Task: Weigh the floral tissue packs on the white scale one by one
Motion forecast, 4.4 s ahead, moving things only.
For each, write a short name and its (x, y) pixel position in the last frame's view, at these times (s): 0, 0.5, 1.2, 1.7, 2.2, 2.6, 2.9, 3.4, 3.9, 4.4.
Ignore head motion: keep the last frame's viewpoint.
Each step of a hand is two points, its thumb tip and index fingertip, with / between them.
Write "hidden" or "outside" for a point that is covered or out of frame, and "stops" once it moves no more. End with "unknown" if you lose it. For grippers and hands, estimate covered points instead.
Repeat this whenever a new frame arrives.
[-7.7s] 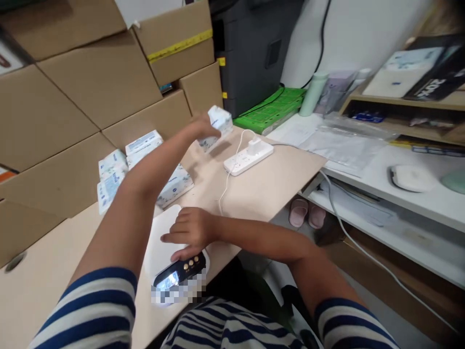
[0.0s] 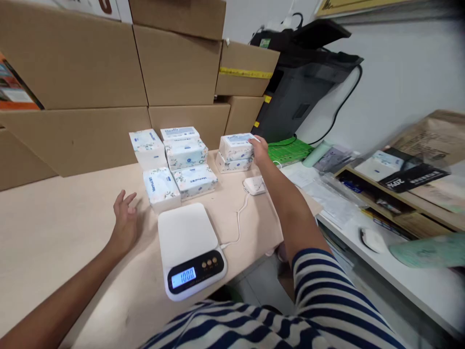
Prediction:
floral tissue pack: (162, 189) (162, 189) (162, 189) (162, 189) (162, 189) (161, 194) (137, 203) (130, 204) (166, 227) (197, 218)
left hand: (132, 207)/(137, 193) (134, 202)/(142, 197) (148, 205)/(157, 195) (147, 205)/(156, 195) (152, 206)/(151, 194) (157, 214)/(139, 194) (123, 206)/(117, 194) (123, 199)/(127, 184) (152, 252)/(161, 187) (153, 191)/(165, 189)
right hand: (249, 140)/(253, 137) (252, 139)/(260, 129) (230, 176)/(226, 174) (221, 177)/(224, 169) (226, 177)/(226, 169) (165, 196)/(169, 177) (143, 215)/(153, 186) (114, 196)/(122, 190) (193, 294)/(190, 217) (272, 237)/(269, 221)

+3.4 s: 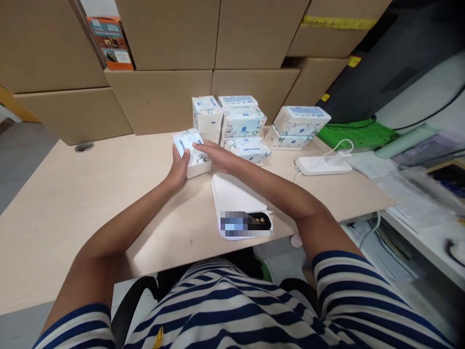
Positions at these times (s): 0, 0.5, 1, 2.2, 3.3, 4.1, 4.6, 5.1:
floral tissue pack: (192, 152) (244, 160) (250, 174) (248, 171) (244, 171) stops
left hand: (188, 146)/(185, 138) (235, 174)/(236, 130) (216, 141)/(220, 146) (213, 182)/(217, 153) (208, 166)/(224, 160) (207, 166)/(222, 159) (206, 166)/(219, 160) (205, 180)/(210, 156)
right hand: (184, 140)/(184, 141) (281, 201)/(259, 160) (337, 196)/(337, 181) (281, 155)/(263, 152) (287, 149)/(265, 152) (278, 149)/(259, 154) (273, 151)/(255, 155) (277, 152)/(254, 155)

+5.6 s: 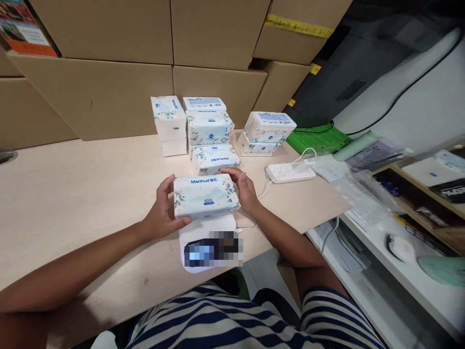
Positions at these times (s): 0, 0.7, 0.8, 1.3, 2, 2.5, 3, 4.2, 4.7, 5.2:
floral tissue pack: (206, 196) (208, 195) (208, 195) (214, 200) (258, 139) (262, 141) (259, 148) (255, 137) (267, 136) (267, 136)
floral tissue pack: (215, 158) (215, 158) (215, 158) (215, 158) (215, 158) (215, 158) (215, 158) (215, 158) (215, 158) (225, 144)
left hand: (190, 222)/(172, 176) (192, 225)/(173, 177) (192, 226)/(173, 177) (203, 239)/(174, 177) (186, 178)/(163, 138) (172, 173)/(148, 140) (165, 161)/(145, 136) (161, 161)/(151, 142) (166, 159)/(160, 146) (191, 167)/(195, 145)
right hand: (241, 172)/(219, 172) (243, 173)/(220, 173) (243, 174)/(219, 172) (243, 216)/(228, 156) (256, 158)/(249, 122) (276, 157)/(264, 127) (272, 164)/(260, 138) (262, 148)/(270, 143) (238, 149)/(246, 138) (255, 174)/(249, 143)

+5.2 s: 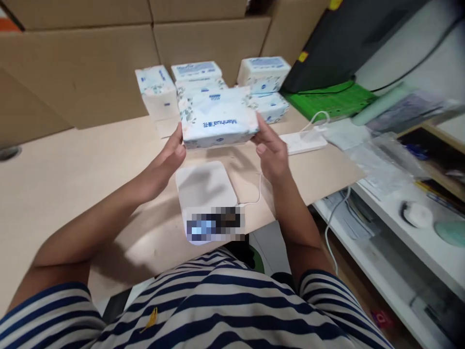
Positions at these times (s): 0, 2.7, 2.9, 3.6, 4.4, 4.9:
floral tissue pack: (218, 117) (190, 176) (231, 119) (267, 94) (270, 94) (279, 93)
left hand: (182, 148)/(187, 123) (150, 183)/(161, 169) (147, 181)/(163, 171) (149, 182)/(167, 175) (158, 183)/(173, 175) (159, 186)/(175, 176)
right hand: (253, 148)/(247, 115) (200, 186)/(167, 163) (243, 129)/(208, 102) (246, 109)/(261, 85) (253, 96)/(272, 76) (216, 141)/(222, 108)

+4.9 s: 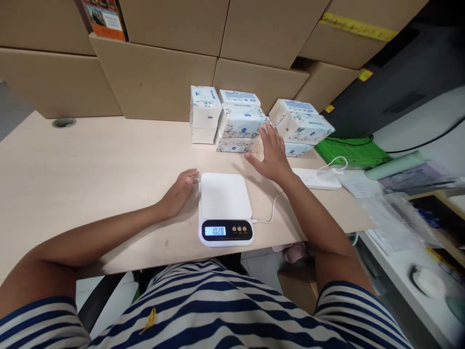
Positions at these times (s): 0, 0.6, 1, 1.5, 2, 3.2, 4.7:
floral tissue pack: (242, 121) (241, 119) (248, 125) (236, 184) (237, 182) (237, 182) (254, 175)
left hand: (189, 177)/(199, 174) (228, 128)/(214, 123) (239, 144)/(219, 116) (197, 214)/(206, 185) (188, 194)/(197, 176) (186, 190)/(199, 180) (195, 203)/(201, 173)
right hand: (243, 154)/(255, 128) (272, 115)/(248, 108) (278, 134)/(269, 118) (264, 223)/(256, 186) (306, 159)/(291, 139) (316, 173)/(290, 151) (258, 191)/(254, 157)

